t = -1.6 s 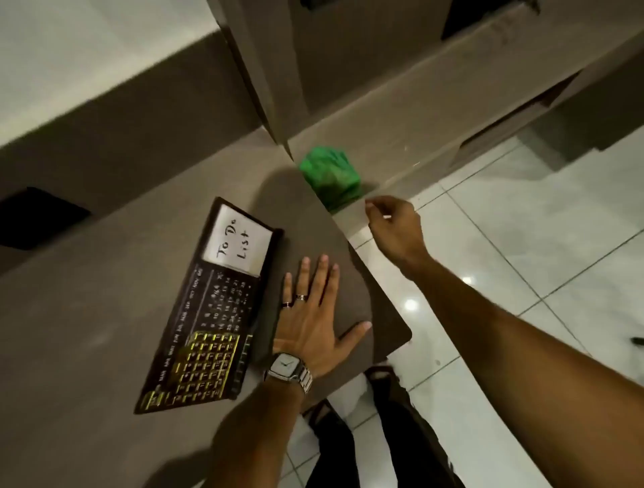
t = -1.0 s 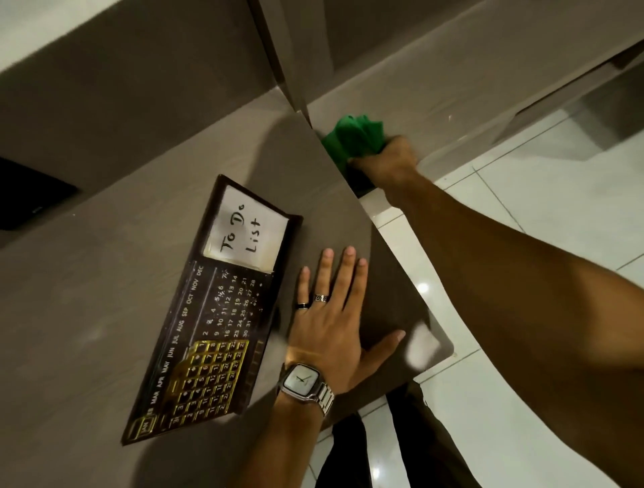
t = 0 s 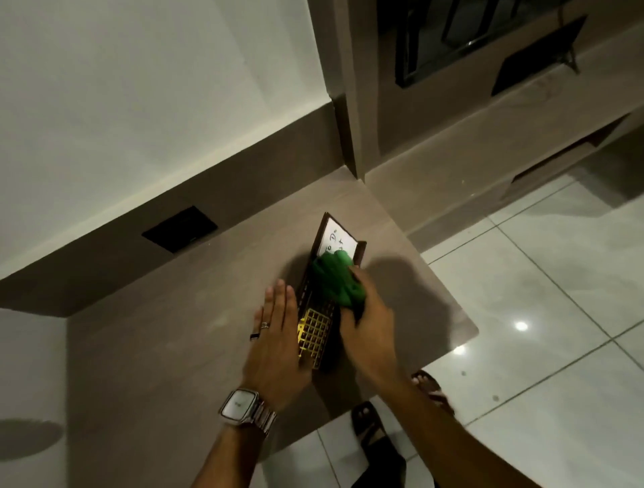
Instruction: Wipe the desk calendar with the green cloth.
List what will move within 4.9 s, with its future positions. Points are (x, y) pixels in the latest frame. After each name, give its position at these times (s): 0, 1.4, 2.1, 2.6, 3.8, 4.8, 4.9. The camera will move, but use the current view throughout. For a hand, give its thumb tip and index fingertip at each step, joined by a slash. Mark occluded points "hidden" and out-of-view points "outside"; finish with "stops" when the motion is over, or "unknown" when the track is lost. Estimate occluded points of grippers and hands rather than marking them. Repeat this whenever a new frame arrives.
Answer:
green cloth: (338, 279) (356, 288) (345, 326) (352, 308) (369, 264) (338, 345) (345, 305)
left hand: (310, 348)/(287, 284) (314, 371)/(298, 290) (306, 363)/(295, 288) (303, 361)/(295, 289) (310, 358)/(294, 289) (302, 363)/(293, 288) (303, 363)/(292, 287)
right hand: (343, 309)/(346, 267) (361, 326)/(337, 296) (368, 384)/(332, 363) (366, 345)/(349, 296) (382, 291)/(365, 264) (348, 396)/(334, 381) (352, 340)/(343, 325)

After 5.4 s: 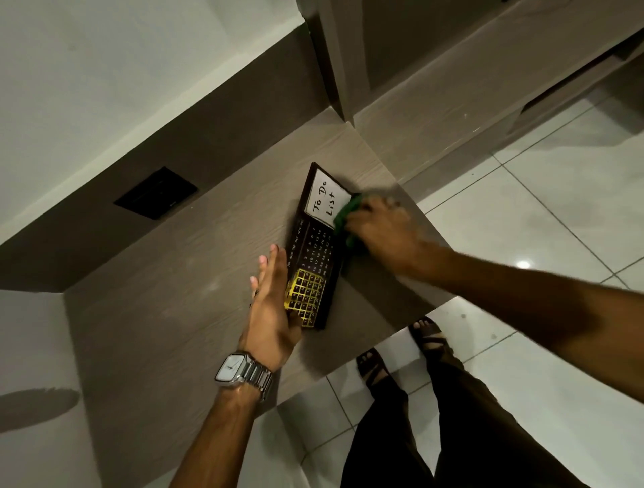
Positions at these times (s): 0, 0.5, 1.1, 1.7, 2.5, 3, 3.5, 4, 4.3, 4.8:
green cloth: (348, 218) (350, 219) (344, 235) (346, 257) (364, 209) (353, 212) (315, 233) (340, 153) (341, 257) (359, 219)
right hand: (358, 237)/(347, 222) (354, 237)/(344, 220) (360, 251)/(344, 240) (353, 291)/(344, 275) (360, 246)/(349, 227) (363, 252)/(358, 208) (334, 271)/(305, 233) (359, 186)/(331, 147) (346, 301)/(324, 259) (362, 274)/(350, 259)

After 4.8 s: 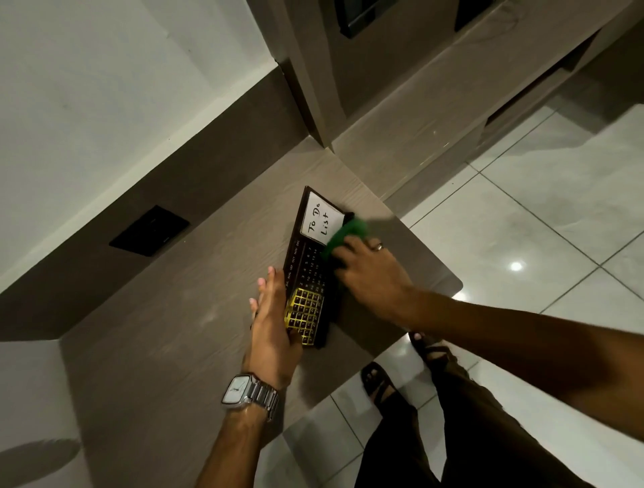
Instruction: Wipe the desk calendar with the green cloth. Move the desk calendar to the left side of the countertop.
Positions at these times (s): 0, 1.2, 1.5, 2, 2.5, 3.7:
green cloth: (345, 236) (333, 348) (370, 269) (391, 150) (372, 162) (366, 165)
dark desk calendar with to-do note: (312, 269) (312, 269) (312, 269) (312, 269) (312, 269) (272, 284)
left hand: (288, 335)/(274, 268) (295, 335)/(275, 269) (309, 315)/(263, 257) (417, 270)/(390, 226) (415, 281)/(389, 239) (232, 322)/(227, 322)
right hand: (354, 288)/(341, 275) (358, 370)/(326, 362) (391, 283)/(365, 261) (401, 167)/(391, 143) (387, 191)/(363, 168) (321, 215)/(312, 223)

